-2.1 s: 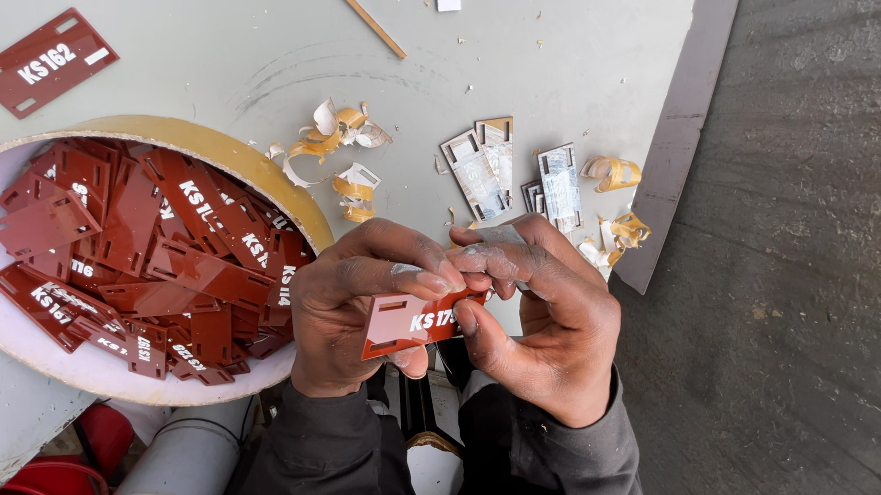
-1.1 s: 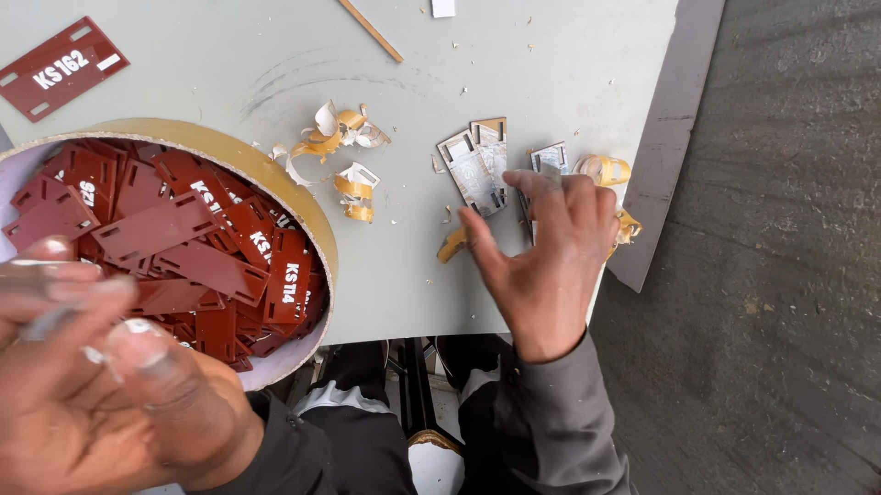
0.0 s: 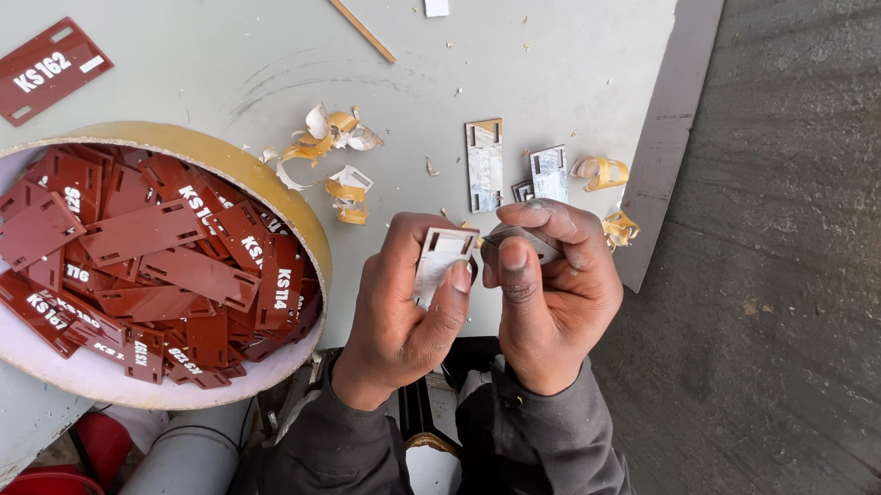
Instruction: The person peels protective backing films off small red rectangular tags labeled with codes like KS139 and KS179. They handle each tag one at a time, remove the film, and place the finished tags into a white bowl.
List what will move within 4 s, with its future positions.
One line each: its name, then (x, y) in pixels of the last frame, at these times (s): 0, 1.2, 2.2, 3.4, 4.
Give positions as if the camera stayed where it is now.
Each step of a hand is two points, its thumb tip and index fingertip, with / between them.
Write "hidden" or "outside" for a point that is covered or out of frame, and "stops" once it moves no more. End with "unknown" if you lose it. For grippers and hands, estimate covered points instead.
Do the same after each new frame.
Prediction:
red tag KS177: (443, 264) (454, 272) (453, 276) (431, 239) (428, 237)
small metal blade: (520, 242) (521, 252) (526, 255) (517, 267) (491, 285)
left hand: (462, 267)/(458, 243) (465, 272)/(472, 253) (466, 278)/(470, 259) (428, 246)/(442, 221) (407, 242)/(451, 231)
right hand: (515, 248)/(515, 218) (513, 250)/(515, 235) (520, 256)/(520, 242) (484, 259)/(500, 255) (457, 261)/(451, 247)

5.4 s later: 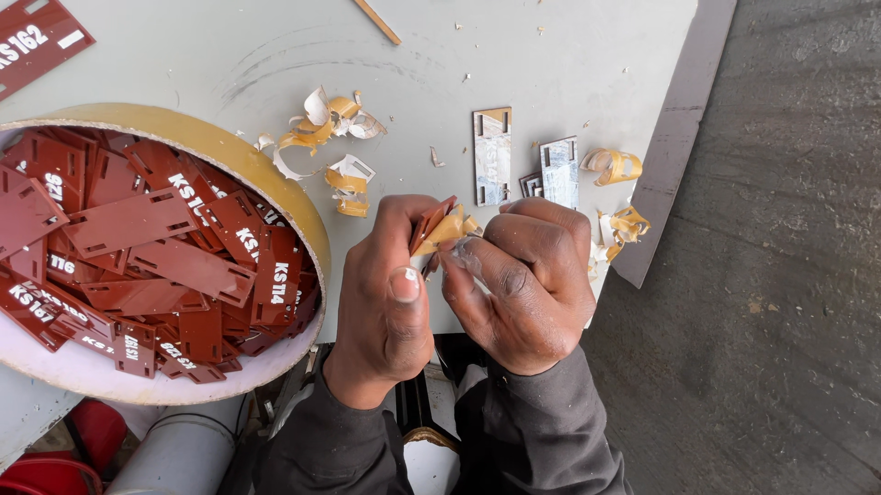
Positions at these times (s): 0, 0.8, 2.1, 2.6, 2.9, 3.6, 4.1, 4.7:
red tag KS177: (432, 231) (391, 221) (372, 224) (392, 237) (409, 244) (420, 247) (410, 265) (433, 269)
white and yellow backing film: (443, 231) (424, 237) (402, 282) (427, 269) (448, 269) (513, 198) (436, 160) (445, 143)
left hand: (403, 275)/(449, 231) (366, 229)/(417, 212) (351, 242)/(397, 219) (379, 273)/(416, 213) (412, 278)/(420, 217) (402, 278)/(446, 226) (388, 295)/(442, 249) (415, 306)/(450, 246)
right hand: (451, 249)/(463, 246) (436, 270)/(453, 263) (407, 314)/(426, 288) (444, 261)/(455, 228) (462, 255)/(461, 249) (515, 209)/(528, 242) (505, 203)/(532, 169) (445, 278)/(477, 250)

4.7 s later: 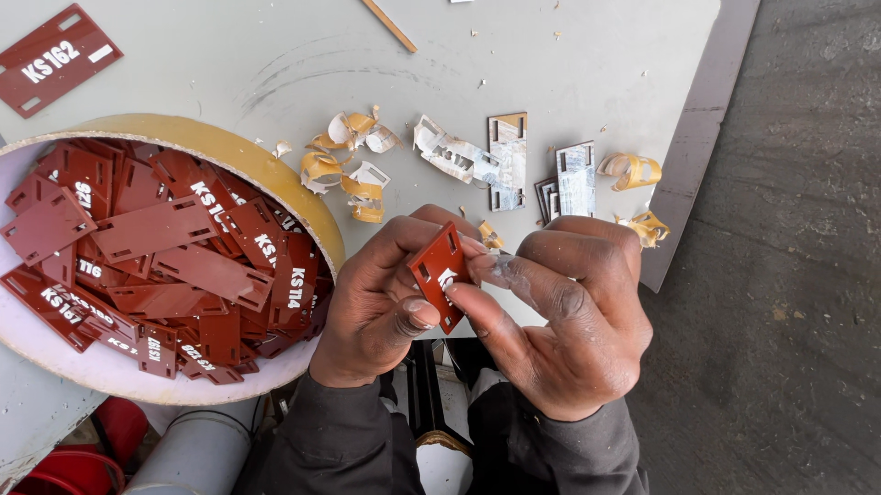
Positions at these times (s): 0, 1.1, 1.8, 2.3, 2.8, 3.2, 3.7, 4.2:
red tag KS177: (442, 276) (451, 273) (444, 272) (444, 290) (444, 296) (445, 293) (451, 292) (454, 293)
left hand: (424, 313)/(460, 253) (441, 311)/(474, 249) (427, 308)/(465, 248) (435, 326)/(465, 266) (432, 343)/(464, 274) (434, 339)/(460, 278) (437, 331)/(461, 282) (434, 329)/(459, 287)
right hand: (454, 285)/(486, 258) (468, 283)/(484, 263) (522, 264)/(516, 240) (480, 271)/(488, 244) (481, 280)/(481, 254) (468, 296)/(477, 252) (467, 297)/(487, 256) (468, 305)/(491, 261)

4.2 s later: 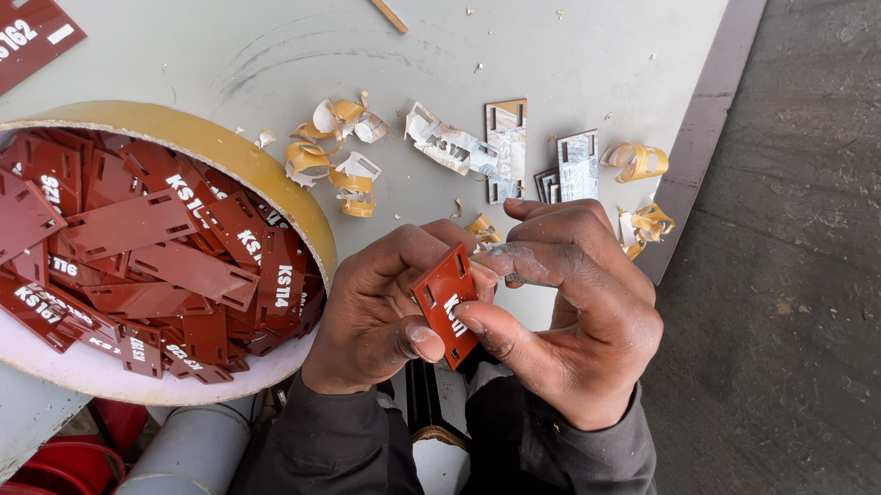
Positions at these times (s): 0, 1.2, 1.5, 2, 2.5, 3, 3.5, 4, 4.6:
red tag KS177: (449, 305) (421, 282) (113, 255) (55, 153) (12, 173) (21, 227) stops
red tag KS147: (505, 150) (505, 150) (505, 150) (505, 150) (496, 176) (446, 220) (522, 226) (525, 169) (501, 179)
small metal blade: hidden hidden hidden hidden hidden hidden (767, 200) (752, 461) outside
left hand: (428, 342)/(456, 291) (399, 321)/(453, 249) (125, 282)/(168, 265) (399, 257)/(419, 225) (66, 224)/(35, 205) (424, 276)/(374, 179) (483, 227)/(469, 183) (518, 187)/(476, 182) (497, 184)/(475, 173)
right hand: (465, 311)/(490, 264) (558, 226)/(533, 226) (656, 208)/(602, 227) (469, 181)/(524, 146) (528, 187)/(524, 192) (505, 249)/(487, 233) (783, 222)/(838, 166) outside/(765, 437) outside/(700, 484)

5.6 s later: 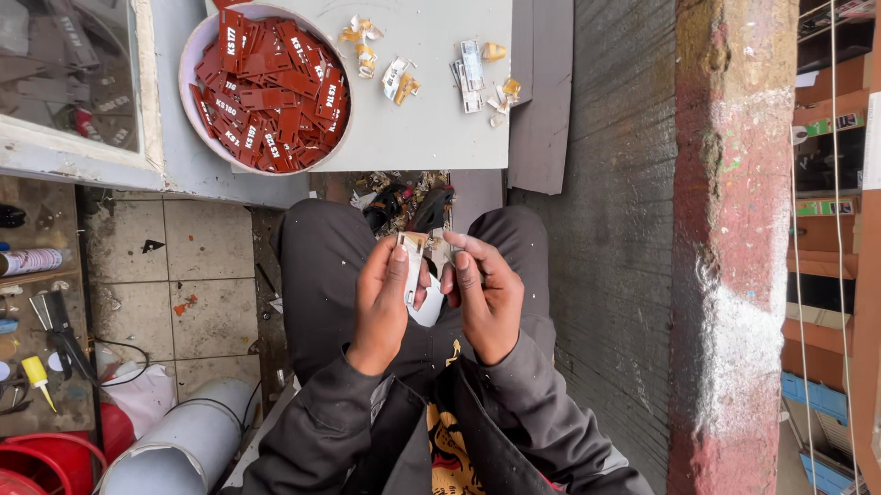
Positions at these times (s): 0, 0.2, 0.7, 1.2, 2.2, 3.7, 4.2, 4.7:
red tag KS147: (412, 267) (421, 305) (436, 366) (445, 380) (455, 391) (454, 369) (433, 321) (422, 301)
small metal blade: (446, 250) (471, 297) (479, 347) (485, 355) (494, 367) hidden (483, 297) (470, 301)
white and yellow backing film: hidden hidden hidden hidden hidden (455, 372) (436, 324) (429, 320)
left hand: (400, 249)/(424, 238) (422, 298)/(432, 281) (438, 356)/(445, 335) (446, 370)/(454, 349) (453, 386)/(460, 364) (453, 365)/(467, 336) (417, 311)/(450, 320) (405, 282)/(440, 279)
right hand: (465, 257)/(447, 235) (462, 299)/(468, 267) (468, 342)/(459, 345) (478, 352)/(471, 358) (489, 365)/(480, 370) (468, 375)/(470, 380) (446, 322)/(456, 301) (443, 317)/(445, 311)

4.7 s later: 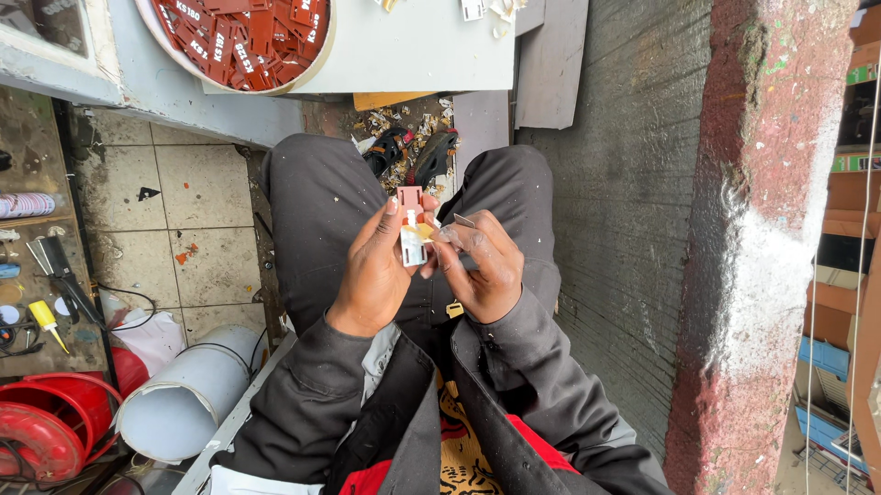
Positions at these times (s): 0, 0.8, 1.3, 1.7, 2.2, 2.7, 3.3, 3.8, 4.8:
small metal blade: (464, 221) (530, 178) (474, 211) (469, 200) (466, 212) (466, 212) (470, 216) (476, 225) (477, 229)
white and yellow backing film: (417, 241) (488, 163) (483, 169) hidden hidden hidden hidden hidden hidden
left hand: (393, 204)/(433, 204) (379, 201)/(428, 202) (390, 207)/(431, 194) (403, 216)/(438, 194) (406, 216)/(440, 196) (411, 220)/(444, 201) (410, 224)/(444, 204) (408, 235)/(443, 210) (405, 236)/(443, 213)
right hand: (433, 240)/(435, 233) (506, 176)/(512, 157) (431, 213)/(454, 185) (428, 214)/(442, 182) (426, 216)/(442, 185) (429, 219)/(444, 189) (425, 228)/(443, 187) (435, 243)/(439, 235) (433, 241)/(448, 244)

